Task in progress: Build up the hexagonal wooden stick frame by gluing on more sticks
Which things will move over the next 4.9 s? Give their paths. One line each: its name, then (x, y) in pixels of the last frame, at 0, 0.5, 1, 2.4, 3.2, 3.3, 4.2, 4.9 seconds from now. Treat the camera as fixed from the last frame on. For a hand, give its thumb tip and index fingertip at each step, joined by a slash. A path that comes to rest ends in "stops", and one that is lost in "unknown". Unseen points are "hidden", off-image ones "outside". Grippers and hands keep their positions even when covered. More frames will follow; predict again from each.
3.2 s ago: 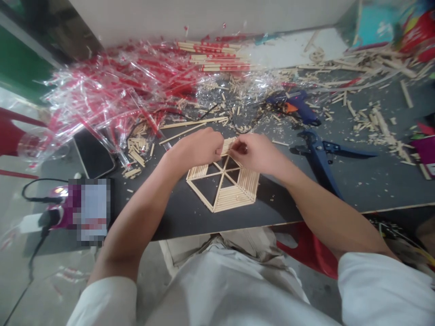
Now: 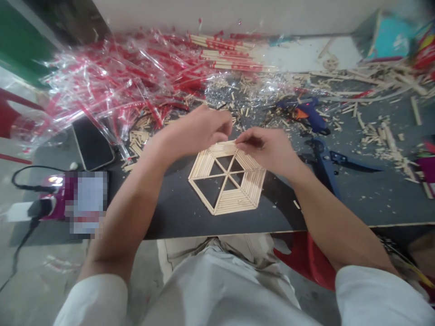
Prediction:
short wooden stick piece: hidden (223, 156) (227, 156) (233, 154) stops
left hand: (221, 136)/(224, 139) (206, 137)/(210, 146) (217, 154)/(214, 155) (220, 154)/(216, 161) (220, 151)/(217, 159) (222, 151)/(218, 157) (226, 157)/(219, 163) (224, 157)/(223, 159)
right hand: (237, 146)/(236, 148) (237, 157)/(238, 161) (238, 158)/(236, 160) (238, 156)/(237, 158) (236, 159)/(238, 161) (236, 159)/(238, 160) (236, 157)/(236, 161) (234, 157)/(234, 158)

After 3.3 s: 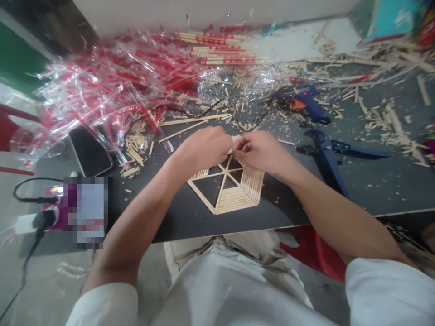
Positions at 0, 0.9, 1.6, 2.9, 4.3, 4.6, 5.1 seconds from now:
left hand: (219, 149)/(216, 156) (223, 155)/(217, 161) (222, 155)/(221, 157) (221, 152)/(223, 151) (222, 151)/(221, 152) (226, 151)/(219, 153) (212, 141)/(209, 145)
right hand: (233, 156)/(236, 157) (234, 155)/(233, 158) (231, 155)/(231, 156) (228, 155)/(224, 161) (227, 149)/(232, 157) (228, 150)/(228, 150) (234, 154)/(234, 155)

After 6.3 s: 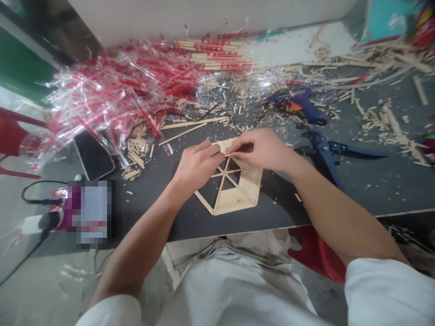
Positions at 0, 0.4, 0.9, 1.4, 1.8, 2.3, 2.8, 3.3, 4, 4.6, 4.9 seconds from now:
left hand: (222, 156)/(220, 159) (222, 157)/(218, 162) (220, 156)/(217, 164) (219, 157)/(217, 163) (220, 157)/(217, 163) (218, 156)/(216, 164) (216, 153)/(219, 153) (214, 154)/(219, 153) (214, 153)/(218, 154) (218, 152)/(223, 151) (222, 153)/(225, 151)
right hand: (232, 155)/(229, 156) (233, 155)/(232, 155) (232, 157)/(233, 157) (230, 158)/(233, 158) (230, 157)/(233, 158) (230, 158)/(233, 157) (221, 154)/(228, 152) (218, 155)/(227, 152) (220, 155)/(227, 153) (246, 153)/(241, 143) (305, 172)/(319, 139)

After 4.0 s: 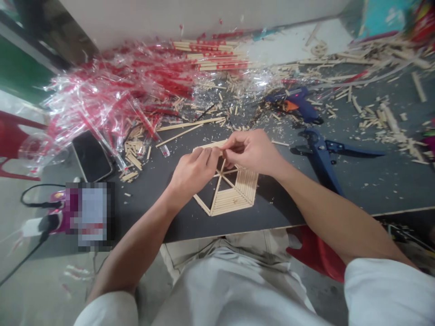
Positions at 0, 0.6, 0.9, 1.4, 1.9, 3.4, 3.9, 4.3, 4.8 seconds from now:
blue cutting pliers: (320, 152) (320, 152) (321, 159) (330, 160) (268, 163) (244, 164) stops
left hand: (210, 154)/(214, 155) (214, 154)/(220, 152) (218, 154)/(221, 152) (218, 152)/(220, 149) (220, 153)/(221, 149) (225, 156)/(223, 155) stops
right hand: (215, 157)/(222, 154) (241, 154)/(237, 144) (301, 172)/(315, 139) (327, 170)/(339, 152) (270, 178)/(272, 180) (242, 178)/(239, 173) stops

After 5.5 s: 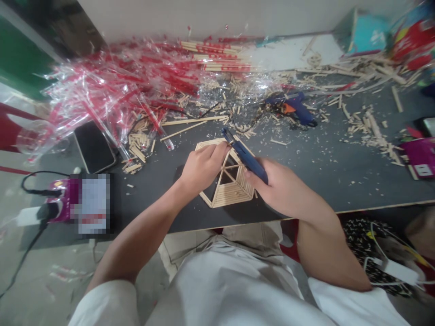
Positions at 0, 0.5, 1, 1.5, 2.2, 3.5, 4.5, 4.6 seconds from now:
blue cutting pliers: (246, 158) (245, 158) (246, 158) (246, 157) (243, 152) (322, 136) stops
blue hot glue gun: (296, 106) (296, 106) (296, 106) (296, 106) (296, 106) (296, 106) (292, 82) (292, 86)
left hand: (229, 150)/(225, 152) (227, 150)/(226, 152) (227, 150)/(226, 152) (228, 150)/(225, 152) (227, 147)/(224, 151) (208, 132)/(211, 132) (211, 134)/(211, 134) (212, 136)/(212, 136)
right hand: (244, 171)/(241, 170) (243, 172)/(242, 173) (243, 172)/(242, 174) (243, 170)/(246, 176) (241, 163)/(250, 176) (304, 137)/(324, 131) (281, 101)/(289, 91) (274, 107)/(282, 95)

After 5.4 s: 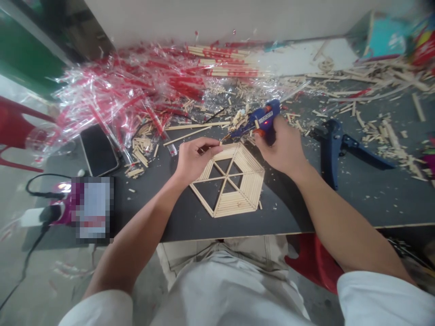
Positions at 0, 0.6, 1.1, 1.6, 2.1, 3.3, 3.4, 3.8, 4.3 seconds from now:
blue hot glue gun: (260, 120) (261, 120) (273, 118) (270, 118) (266, 120) (281, 121) stops
short wooden stick piece: (221, 143) (221, 145) (218, 140) (214, 137) (216, 138) (229, 152) (230, 152) (234, 149) (234, 150)
left hand: (220, 147)/(220, 146) (222, 148)/(221, 148) (220, 143)/(217, 143) (215, 130)/(211, 136) (218, 131)/(211, 138) (239, 158)/(227, 155) (239, 160)/(228, 156) (227, 149)/(222, 148) (213, 146)/(214, 146)
right hand: (257, 135)/(259, 127) (256, 135)/(260, 130) (251, 139)/(267, 126) (256, 136)/(263, 127) (254, 136)/(260, 124) (232, 156)/(234, 145) (230, 159)/(232, 147) (232, 155)/(239, 143) (235, 152)/(238, 154)

